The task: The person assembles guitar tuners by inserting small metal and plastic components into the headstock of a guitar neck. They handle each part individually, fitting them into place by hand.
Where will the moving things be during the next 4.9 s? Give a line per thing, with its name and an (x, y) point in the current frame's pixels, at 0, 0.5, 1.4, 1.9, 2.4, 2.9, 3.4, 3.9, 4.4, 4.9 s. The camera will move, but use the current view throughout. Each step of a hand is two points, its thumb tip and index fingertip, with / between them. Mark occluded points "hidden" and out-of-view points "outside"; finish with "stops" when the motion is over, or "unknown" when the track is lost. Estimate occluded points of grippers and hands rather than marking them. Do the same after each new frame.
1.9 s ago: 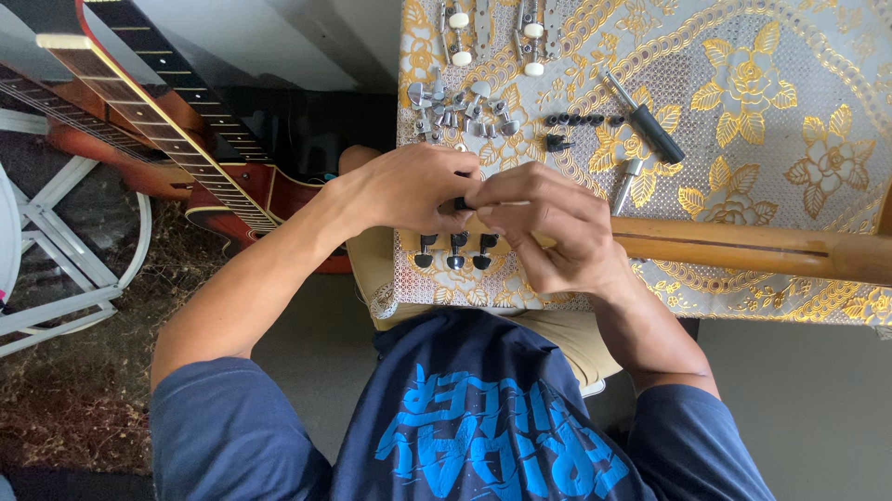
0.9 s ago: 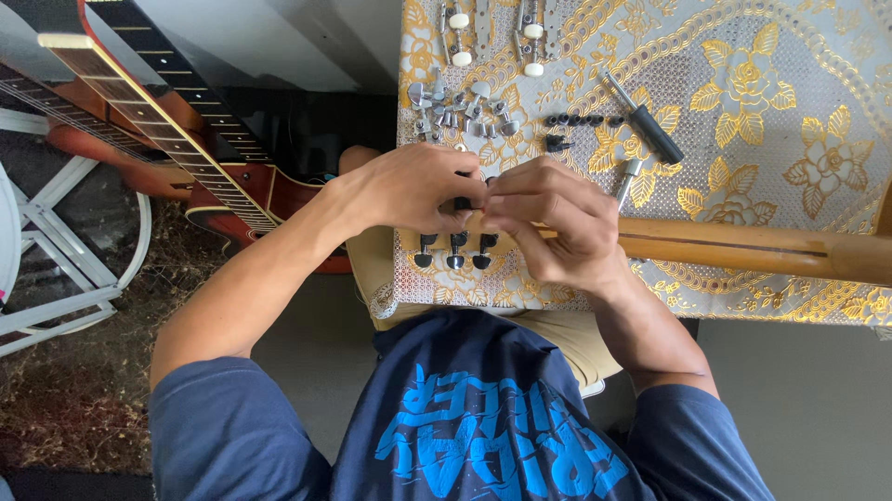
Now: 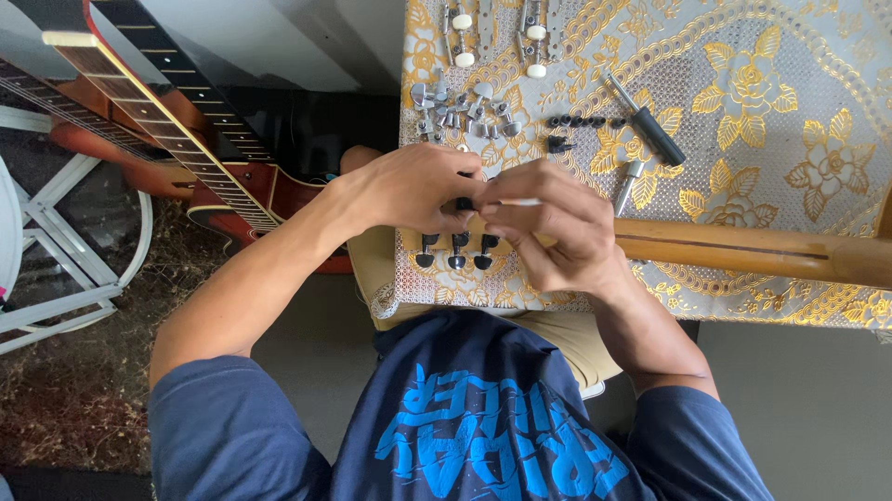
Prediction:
small red-handled screwdriver: (516, 203) (524, 197) (524, 199) (527, 195) (523, 193) (525, 194) (553, 195) (585, 198) hidden hidden
black guitar tuner: (463, 203) (462, 204) (463, 203) (462, 204) (462, 204) (462, 204) (462, 204) (464, 202) (528, 226) (575, 216)
left hand: (465, 214)/(467, 210) (466, 213)/(469, 211) (467, 215)/(471, 212) (468, 215)/(470, 213) (469, 212)/(469, 212) (467, 214)/(468, 210) (467, 211)/(465, 209) (477, 213)/(466, 205) (520, 236)/(532, 238) (577, 215)/(586, 212)
right hand: (488, 223)/(480, 222) (484, 220)/(482, 215) (488, 219)/(484, 218) (488, 215)/(480, 205) (483, 212)/(478, 208) (488, 210)/(487, 211) (496, 209)/(482, 217) (641, 176)/(627, 180) (535, 236)/(538, 224) (584, 226)/(586, 222)

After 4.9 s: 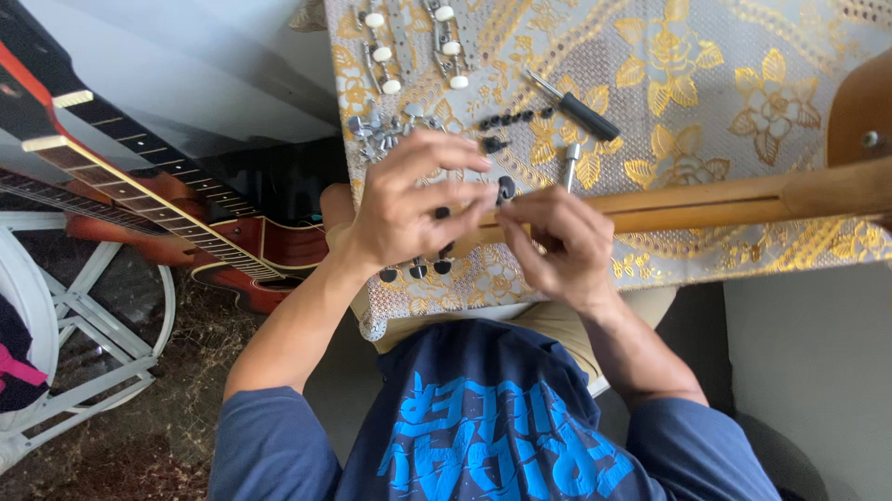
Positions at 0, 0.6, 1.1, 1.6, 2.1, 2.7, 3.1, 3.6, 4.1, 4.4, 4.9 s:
small red-handled screwdriver: hidden hidden hidden (462, 204) (443, 213) hidden hidden hidden hidden hidden hidden
black guitar tuner: (500, 206) (535, 149) (534, 150) (514, 152) stops
black guitar tuner: (506, 189) (506, 189) (506, 189) (506, 189) (421, 200) (422, 204) (424, 204) (421, 203) (419, 202) (419, 209) (421, 211)
left hand: (486, 204)/(491, 200) (526, 182)/(550, 133) (510, 192)/(521, 132) (412, 213)/(419, 183) (437, 206)/(436, 190) (434, 224)/(434, 199) (439, 225)/(435, 198) (443, 228)/(435, 201) (431, 212)/(439, 186) (431, 214)/(444, 208) (442, 217)/(443, 225)
right hand: (501, 214)/(498, 209) (546, 145)/(550, 147) (534, 130)/(545, 110) (462, 207)/(459, 195) (435, 218)/(433, 204) (427, 236)/(414, 232) (422, 229)/(418, 225) (423, 215)/(413, 211) (428, 206)/(424, 198) (426, 225)/(419, 218) (425, 219)/(421, 217)

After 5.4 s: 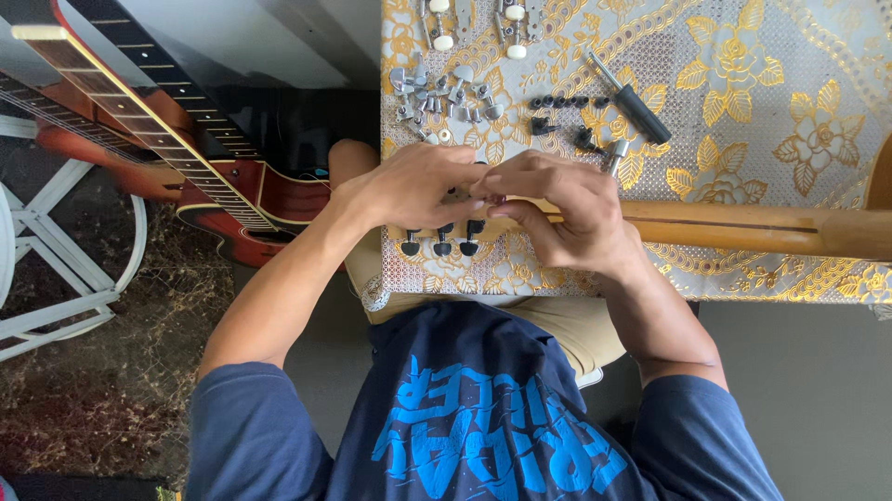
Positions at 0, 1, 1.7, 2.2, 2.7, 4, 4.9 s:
left hand: (482, 202)/(473, 199) (486, 201)/(483, 199) (487, 204)/(491, 199) (484, 199)/(489, 198) (480, 199)/(482, 199) (480, 198)/(488, 199) (482, 200)/(491, 197)
right hand: (483, 205)/(477, 190) (484, 203)/(482, 198) (480, 205)/(480, 196) (491, 196)/(486, 191) (486, 209)/(483, 201) (497, 197)/(496, 195) (495, 202)/(485, 201)

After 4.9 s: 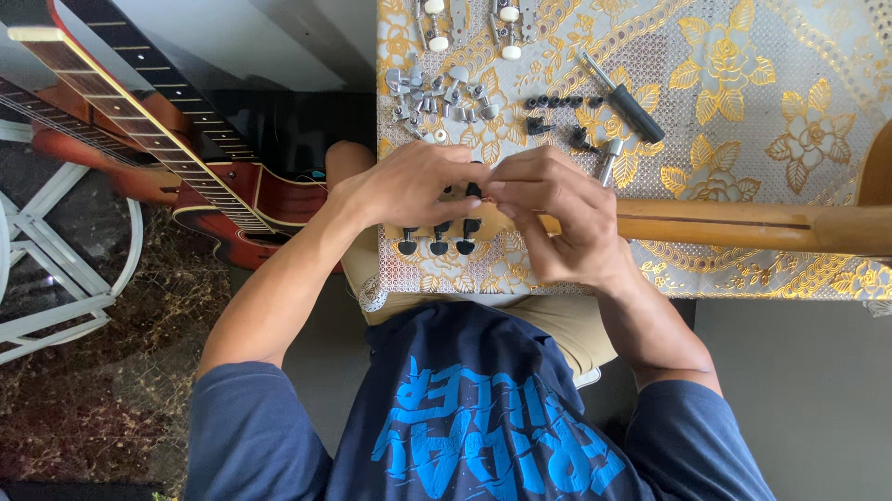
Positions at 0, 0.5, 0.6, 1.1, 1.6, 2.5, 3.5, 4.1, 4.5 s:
small red-handled screwdriver: (489, 199) (491, 198) (492, 198) (494, 197) hidden hidden hidden hidden (660, 215)
right hand: (492, 198)/(481, 196) (485, 205)/(483, 193) (491, 198)/(490, 195) (494, 195)/(483, 187) (490, 200)/(488, 197) (494, 199)/(490, 194) (490, 202)/(488, 194) (537, 210)/(539, 178) (553, 230)/(550, 209)

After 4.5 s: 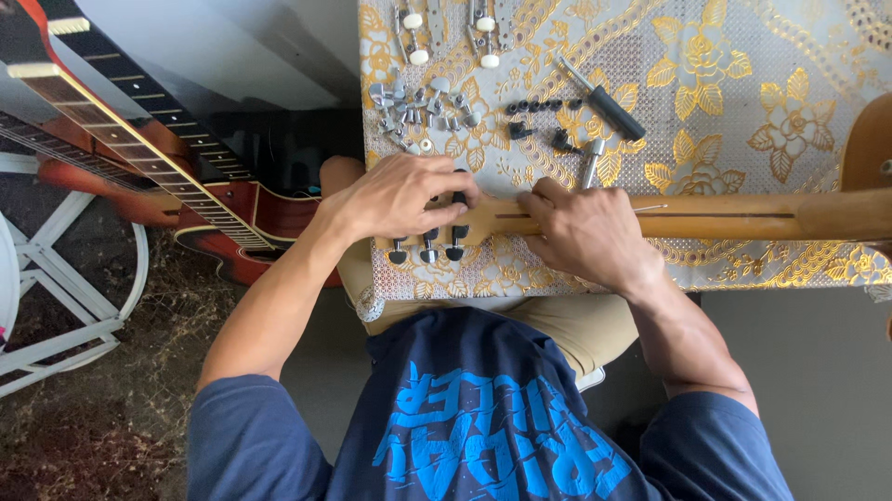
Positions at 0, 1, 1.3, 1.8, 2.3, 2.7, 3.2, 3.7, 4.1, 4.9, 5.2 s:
small red-handled screwdriver: (641, 210) (634, 210) (636, 210) hidden hidden hidden hidden hidden (715, 118) hidden hidden
black guitar tuner: (460, 189) (453, 182) (451, 176) (480, 168) (499, 191) (518, 185) (535, 180) (633, 135) (603, 126) (587, 123) (587, 123)
left hand: (463, 207)/(474, 199) (463, 211)/(475, 205) (459, 209)/(468, 203) (483, 206)/(495, 201) (499, 225)/(509, 222) (510, 210)/(521, 209) (518, 206)/(533, 204) (426, 182)/(433, 176) (393, 186)/(400, 183) (358, 196)/(365, 188) (380, 249)/(369, 222)
right hand: (538, 230)/(535, 210) (530, 239)/(522, 207) (529, 241)/(524, 209) (510, 224)/(514, 192) (514, 217)/(510, 215) (525, 212)/(521, 205) (535, 196)/(536, 198) (650, 132)/(648, 134) (596, 121)/(593, 130) (627, 116)/(609, 92) (474, 190)/(472, 175)

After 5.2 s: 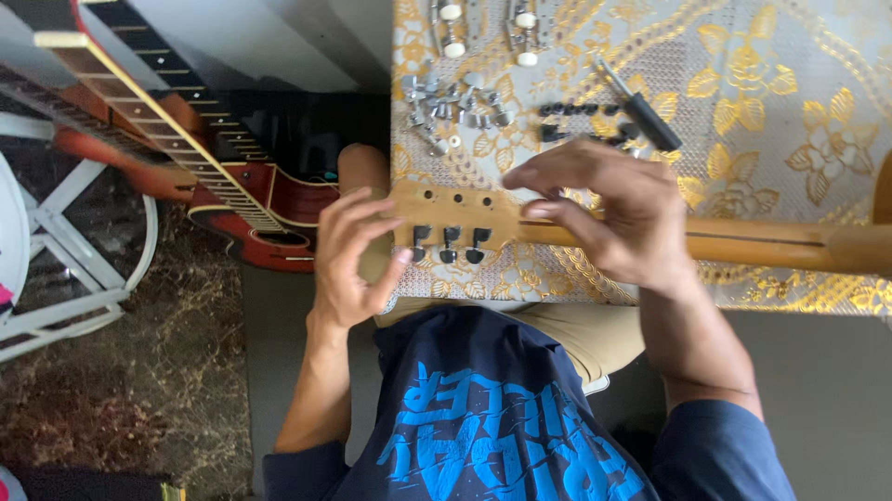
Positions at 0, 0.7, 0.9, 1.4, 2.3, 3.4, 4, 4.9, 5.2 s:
left hand: (408, 252)/(398, 224) (416, 224)/(426, 225) (418, 233)/(430, 225) (442, 262)/(431, 221) (443, 245)/(431, 220) (440, 236)/(426, 219) stops
right hand: (519, 206)/(518, 190) (413, 210)/(412, 194) (423, 204)/(420, 184) (410, 204)/(412, 184) (412, 198)/(408, 184) (412, 197)/(406, 179) (407, 200)/(404, 186) (411, 204)/(404, 183) (412, 200)/(404, 191)

